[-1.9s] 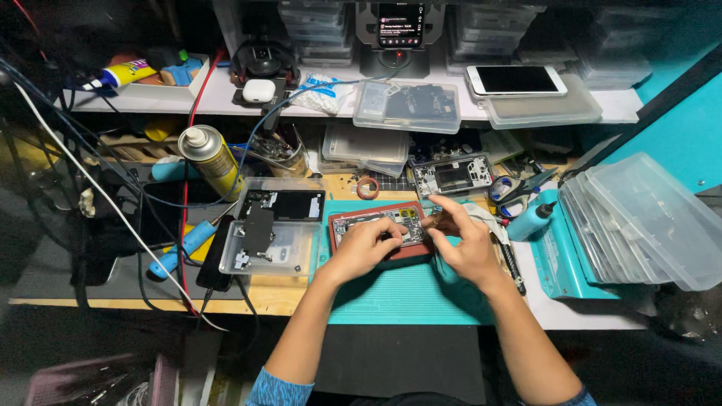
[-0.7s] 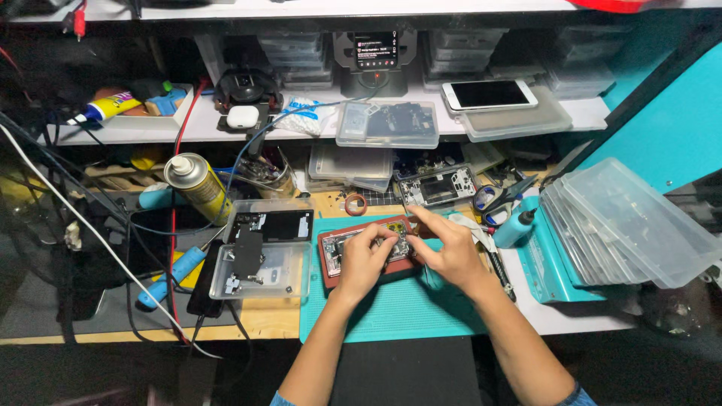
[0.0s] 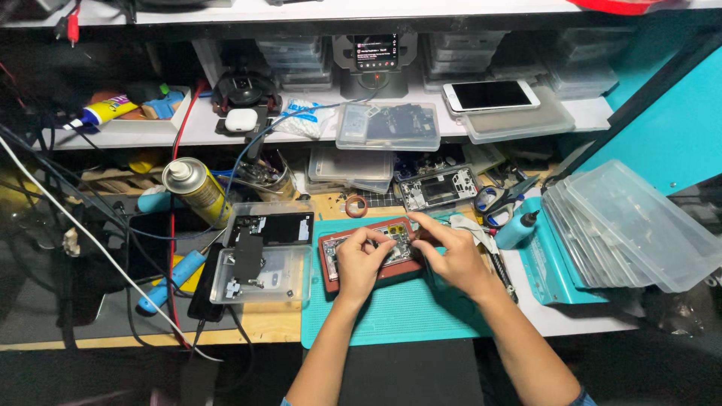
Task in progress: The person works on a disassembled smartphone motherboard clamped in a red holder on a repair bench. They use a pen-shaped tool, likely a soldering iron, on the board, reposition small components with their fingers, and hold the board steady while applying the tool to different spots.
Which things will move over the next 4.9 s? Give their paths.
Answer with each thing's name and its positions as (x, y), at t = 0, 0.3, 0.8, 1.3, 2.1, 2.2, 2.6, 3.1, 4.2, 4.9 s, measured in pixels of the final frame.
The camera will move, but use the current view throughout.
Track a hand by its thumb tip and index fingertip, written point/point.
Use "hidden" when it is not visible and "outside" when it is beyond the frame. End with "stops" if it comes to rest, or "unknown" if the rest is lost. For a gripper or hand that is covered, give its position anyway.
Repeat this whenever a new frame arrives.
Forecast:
brass pen-shaped tool: (419, 235) (413, 238) (433, 233) (458, 186) (447, 185) (448, 183) (447, 192) (486, 177) (442, 205) (450, 196)
left hand: (403, 229)/(395, 228) (397, 231)/(388, 233) (412, 222)/(405, 222) (427, 203)/(418, 205) (432, 190)/(421, 193) (431, 187)/(420, 190) (430, 197)/(419, 196) (436, 213)/(424, 199) (436, 249)/(428, 245) (436, 250)/(427, 246)
right hand: (410, 241)/(408, 209) (405, 242)/(403, 212) (433, 245)/(428, 207) (462, 208)/(487, 133) (444, 206)/(460, 129) (444, 206)/(458, 128) (441, 212)/(453, 139) (485, 190)/(510, 124) (430, 219)/(425, 166) (429, 202)/(428, 151)

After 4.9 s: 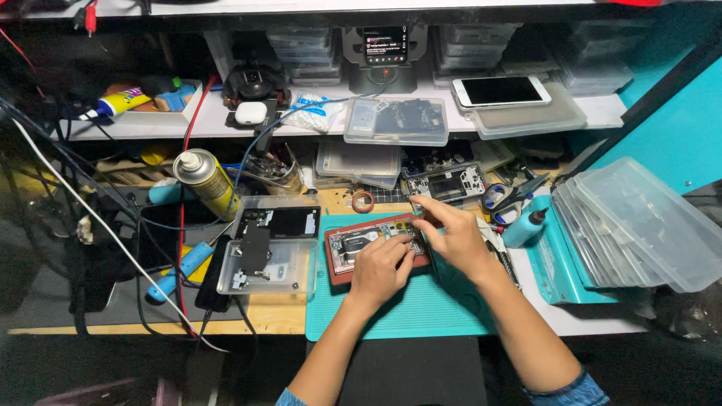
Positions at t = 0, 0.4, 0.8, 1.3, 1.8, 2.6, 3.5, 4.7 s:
brass pen-shaped tool: (426, 218) (428, 215) (426, 214) (431, 210) (414, 215) (346, 206) (369, 206) (370, 207)
black phone cover plate with silver bracket: (254, 250) (254, 250) (254, 250) (254, 250) (254, 250) (227, 235) (206, 218) (339, 233)
left hand: (416, 249)/(411, 246) (418, 247)/(412, 246) (416, 242)/(411, 243) (419, 241)/(413, 240) (408, 237)/(402, 236) (217, 229)/(202, 220) (222, 213)/(218, 195) (326, 211)/(357, 211)
right hand: (414, 220)/(414, 191) (416, 222)/(418, 188) (421, 219)/(416, 186) (415, 219)/(417, 183) (411, 219)/(404, 189) (335, 216)/(335, 202) (362, 203)/(361, 192) (366, 213)/(363, 207)

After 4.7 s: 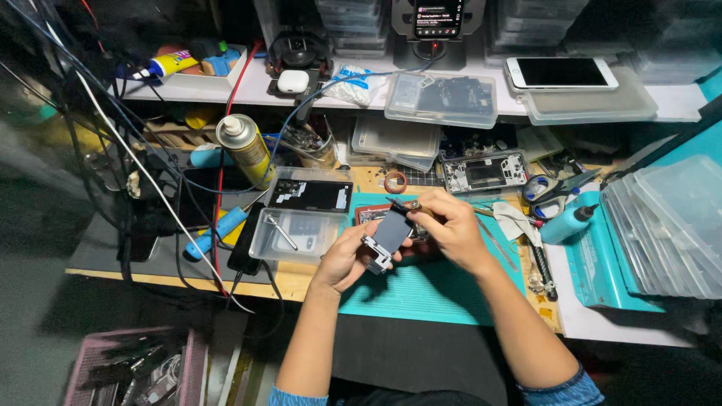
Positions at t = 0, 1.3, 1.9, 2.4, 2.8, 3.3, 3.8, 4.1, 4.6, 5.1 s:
brass pen-shaped tool: (420, 210) (381, 219) (376, 226) (397, 205) (453, 203) (481, 202) (459, 196) (466, 201) (435, 231) (431, 234)
black phone cover plate with silver bracket: (387, 235) (305, 202) (321, 205) (340, 204) (390, 206) (419, 200) (408, 204) (407, 217) (376, 209) (377, 212)
left hand: (378, 212)/(408, 214) (312, 184)/(308, 170) (327, 189)/(322, 174) (350, 184)/(346, 174) (402, 192)/(396, 175) (427, 224)/(409, 170) (418, 222)/(408, 173) (416, 234)/(408, 195) (386, 216)/(370, 182) (388, 220)/(371, 187)
right hand: (415, 215)/(413, 209) (371, 221)/(375, 215) (366, 230)/(379, 231) (386, 207)/(389, 217) (427, 208)/(425, 198) (453, 202)/(454, 196) (432, 200)/(433, 193) (443, 198)/(440, 194) (434, 231)/(427, 224) (432, 235)/(426, 227)

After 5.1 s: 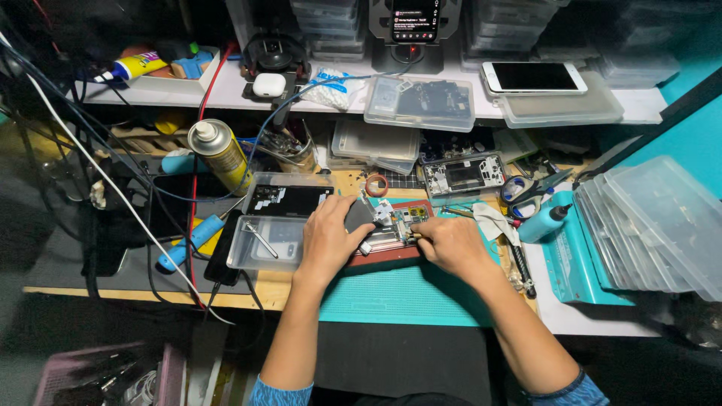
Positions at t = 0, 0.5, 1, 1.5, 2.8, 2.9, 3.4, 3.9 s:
brass pen-shaped tool: (417, 236) (418, 234) (429, 230) (441, 223) (443, 228) stops
black phone cover plate with silver bracket: (364, 215) (368, 216) (374, 217) (374, 222) (398, 230) stops
left hand: (376, 223)/(358, 191) (381, 226)/(362, 194) (386, 227)/(368, 196) (385, 233)/(373, 196) (407, 242)/(404, 217) stops
right hand: (419, 236)/(412, 228) (415, 232)/(419, 233) (428, 229)/(419, 221) (435, 224)/(424, 208) (431, 225)/(428, 217) stops

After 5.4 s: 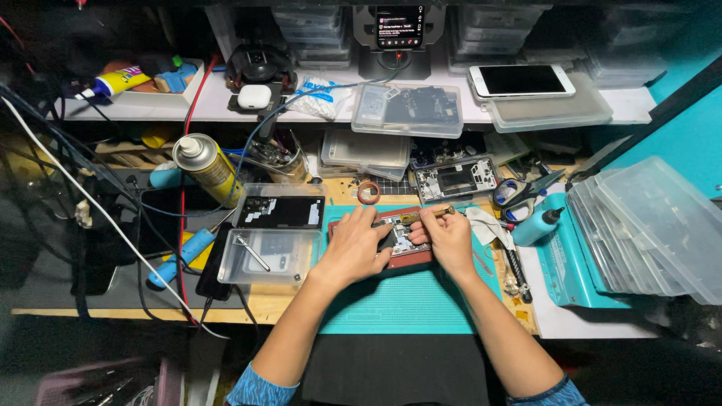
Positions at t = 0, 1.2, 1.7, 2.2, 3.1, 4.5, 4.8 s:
brass pen-shaped tool: (431, 214) (435, 217) (431, 216) (432, 218) (432, 219) (437, 217) (427, 236)
left hand: (397, 250)/(394, 225) (397, 254)/(384, 223) (397, 252)/(384, 221) (401, 250)/(393, 220) (422, 250)/(394, 228) (404, 253)/(398, 226) (389, 255)/(387, 226)
right hand: (417, 198)/(412, 205) (420, 199)/(413, 210) (417, 200)/(412, 208) (418, 200)/(412, 205) (418, 198)/(414, 204) (423, 207)/(422, 220) (409, 247)/(418, 235)

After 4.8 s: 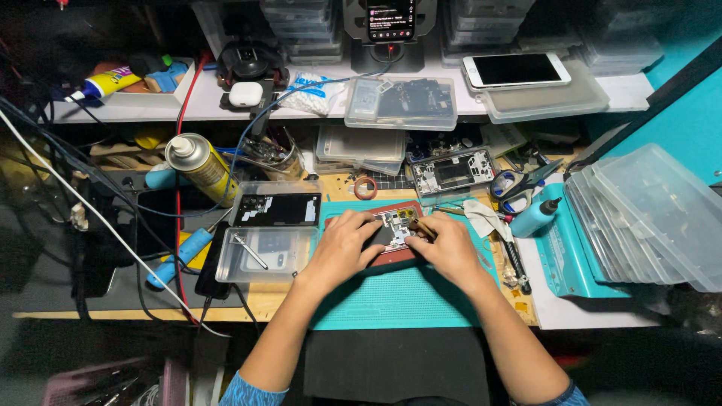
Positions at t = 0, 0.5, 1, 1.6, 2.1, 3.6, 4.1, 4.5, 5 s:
brass pen-shaped tool: (423, 228) (420, 233) (418, 238) stops

